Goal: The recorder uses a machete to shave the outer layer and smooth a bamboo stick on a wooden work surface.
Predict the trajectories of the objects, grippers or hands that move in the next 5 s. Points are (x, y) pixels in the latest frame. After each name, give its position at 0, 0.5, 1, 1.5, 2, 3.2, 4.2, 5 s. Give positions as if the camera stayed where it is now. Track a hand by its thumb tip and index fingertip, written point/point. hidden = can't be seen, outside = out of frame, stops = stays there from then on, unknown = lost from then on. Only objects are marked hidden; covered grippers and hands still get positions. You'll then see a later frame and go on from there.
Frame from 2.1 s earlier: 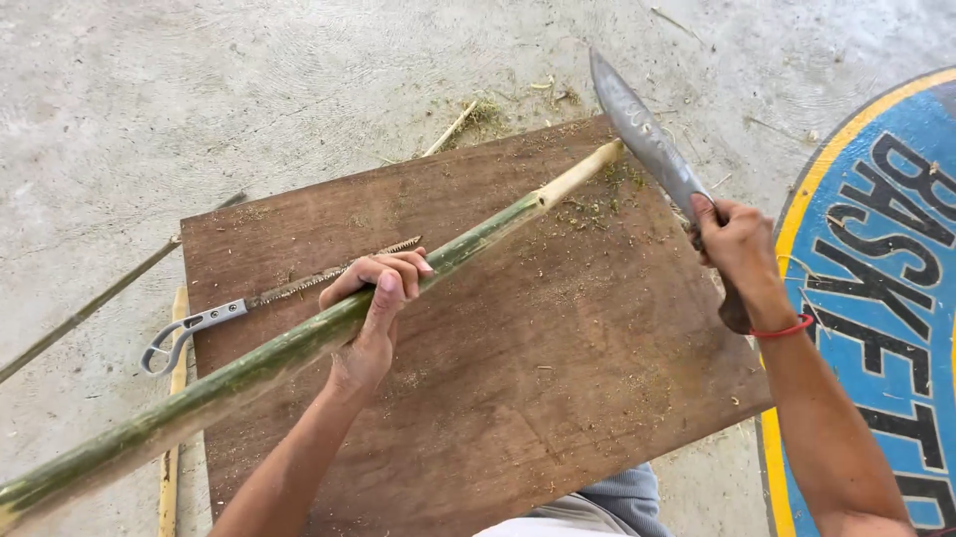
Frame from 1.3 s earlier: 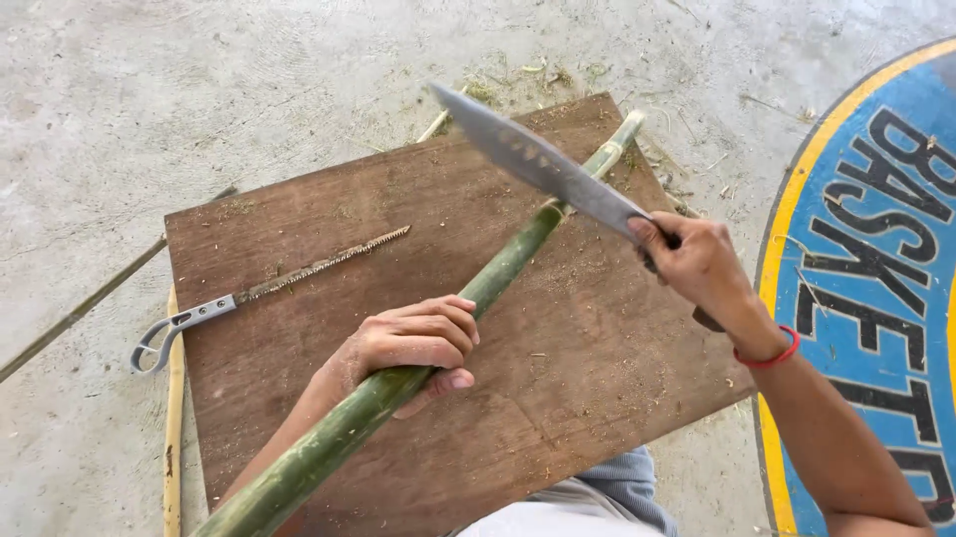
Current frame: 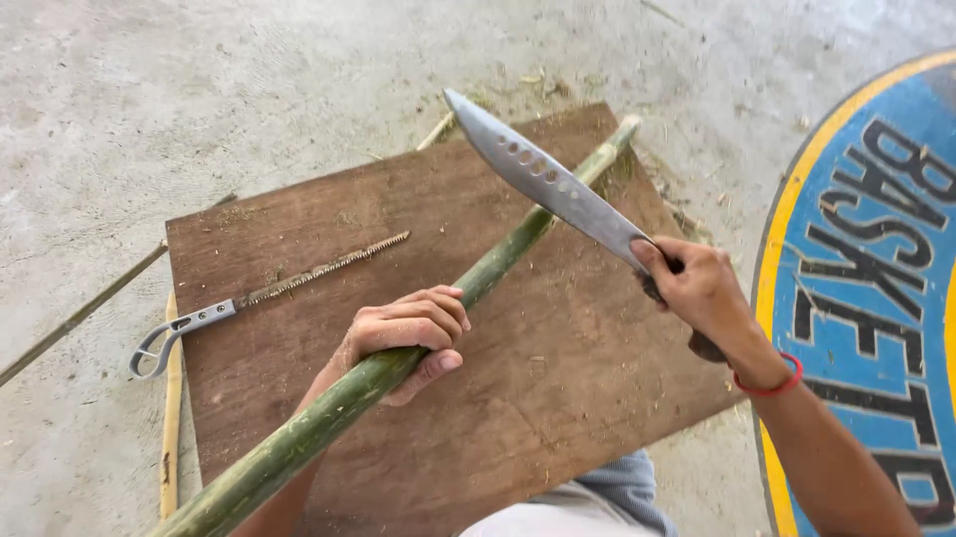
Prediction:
thick green bamboo stick: (411, 343) (424, 339) (411, 337) (417, 336) (431, 344) (323, 312) (302, 322) (290, 324)
machete with perforated blade: (586, 209) (589, 191) (597, 184) (618, 165) (580, 167) (625, 140) (601, 124) (615, 136)
left hand: (465, 366)/(449, 357) (472, 378)/(456, 365) (464, 367)/(447, 355) (465, 371)/(447, 357) (483, 384)/(465, 374) (351, 310)/(362, 311) (264, 350)/(289, 366) (231, 317)/(265, 354)
right hand: (643, 242)/(641, 253) (642, 229)/(640, 242) (648, 222)/(651, 243) (655, 200)/(655, 220) (618, 196)/(616, 210) (637, 173)/(631, 183) (621, 161)/(620, 171) (630, 155)/(628, 164)

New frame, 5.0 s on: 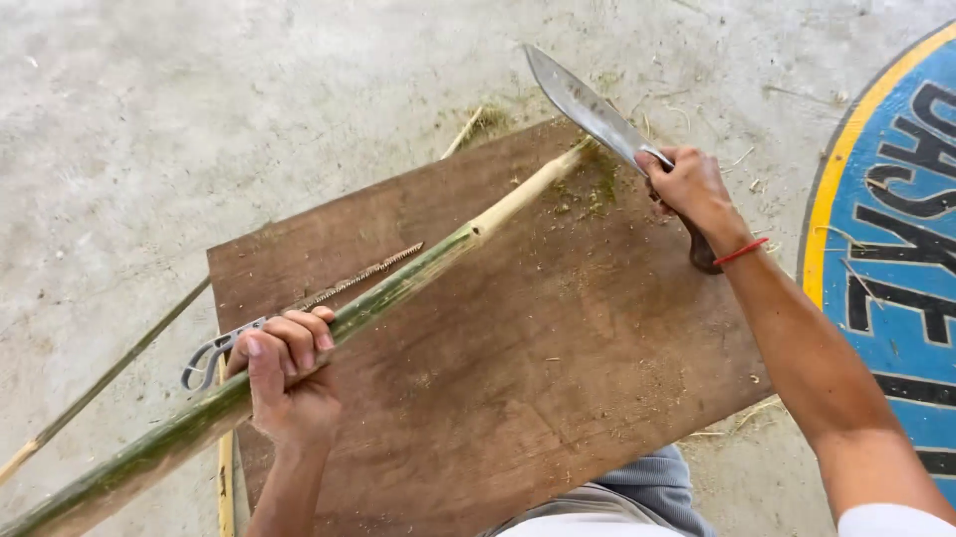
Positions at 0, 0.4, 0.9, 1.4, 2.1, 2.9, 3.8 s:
thick green bamboo stick: (306, 343) (309, 342) (330, 328) (320, 336) (308, 333) (343, 320) (353, 320)
machete with perforated blade: (620, 137) (635, 141) (622, 176) (645, 177) (630, 171) (614, 204) (646, 199)
left hand: (252, 340)/(286, 371) (249, 340)/(286, 372) (235, 349)/(278, 386) (239, 347)/(277, 379) (237, 328)/(283, 360) (248, 338)/(290, 374) (237, 349)/(279, 386)
right hand: (636, 154)/(636, 163) (649, 167)/(650, 176) (650, 202)/(652, 205) (665, 202)/(667, 214) (661, 189)/(664, 203) (654, 233)/(647, 213) (671, 215)/(674, 206)

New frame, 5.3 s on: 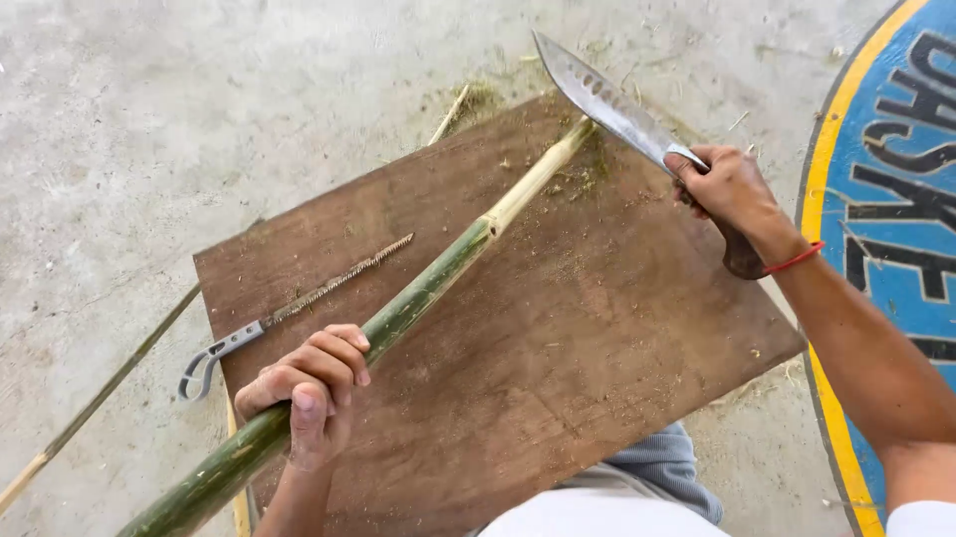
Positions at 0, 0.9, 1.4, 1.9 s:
thick green bamboo stick: (373, 336) (348, 332) (368, 341) (421, 356)
machete with perforated blade: (648, 137) (631, 186) (658, 164) (612, 148)
left hand: (303, 398)/(326, 407) (246, 369)/(280, 399) (283, 388)/(311, 410) (370, 447)/(384, 450)
right hand: (664, 166)/(669, 187) (658, 213)/(657, 217) (671, 191)/(678, 196) (629, 162)/(628, 164)

